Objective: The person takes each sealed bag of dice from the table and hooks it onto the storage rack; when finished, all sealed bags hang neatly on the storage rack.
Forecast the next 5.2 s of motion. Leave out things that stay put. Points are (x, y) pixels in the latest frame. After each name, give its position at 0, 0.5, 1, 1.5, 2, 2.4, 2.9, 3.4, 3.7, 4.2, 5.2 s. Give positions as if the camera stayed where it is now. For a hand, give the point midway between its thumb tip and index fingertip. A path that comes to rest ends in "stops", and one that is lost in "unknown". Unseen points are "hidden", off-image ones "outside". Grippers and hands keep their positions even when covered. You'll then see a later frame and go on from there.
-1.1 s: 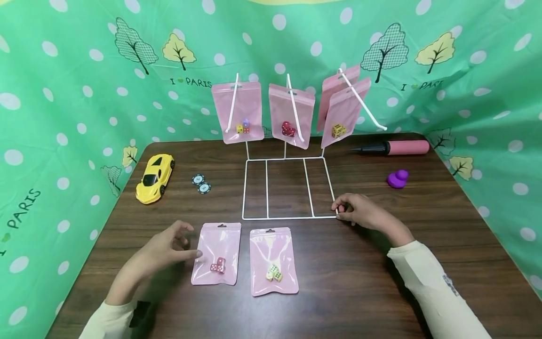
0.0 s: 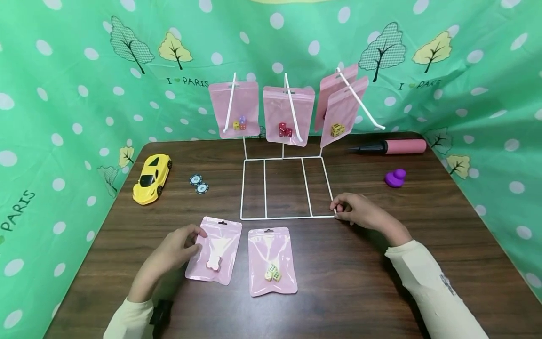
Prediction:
pink bag of red dice: (214, 250) (213, 251) (221, 211) (229, 175) (226, 167) (231, 144) (235, 121) (236, 116) stops
left hand: (209, 245) (210, 247) (210, 215) (213, 180) (213, 167) (220, 141) (228, 118) (226, 123) (221, 137) (243, 176) (247, 260)

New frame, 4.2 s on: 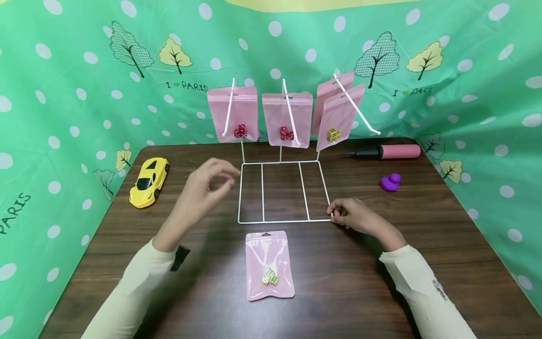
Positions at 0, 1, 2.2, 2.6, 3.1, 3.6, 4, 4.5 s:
pink bag of yellow dice: (269, 265) (269, 265) (271, 267) (272, 264) (278, 270) (288, 227) (293, 186) (289, 172)
left hand: (242, 179) (245, 263) (268, 279) (261, 272) (265, 274) (266, 238) (273, 199) (273, 184)

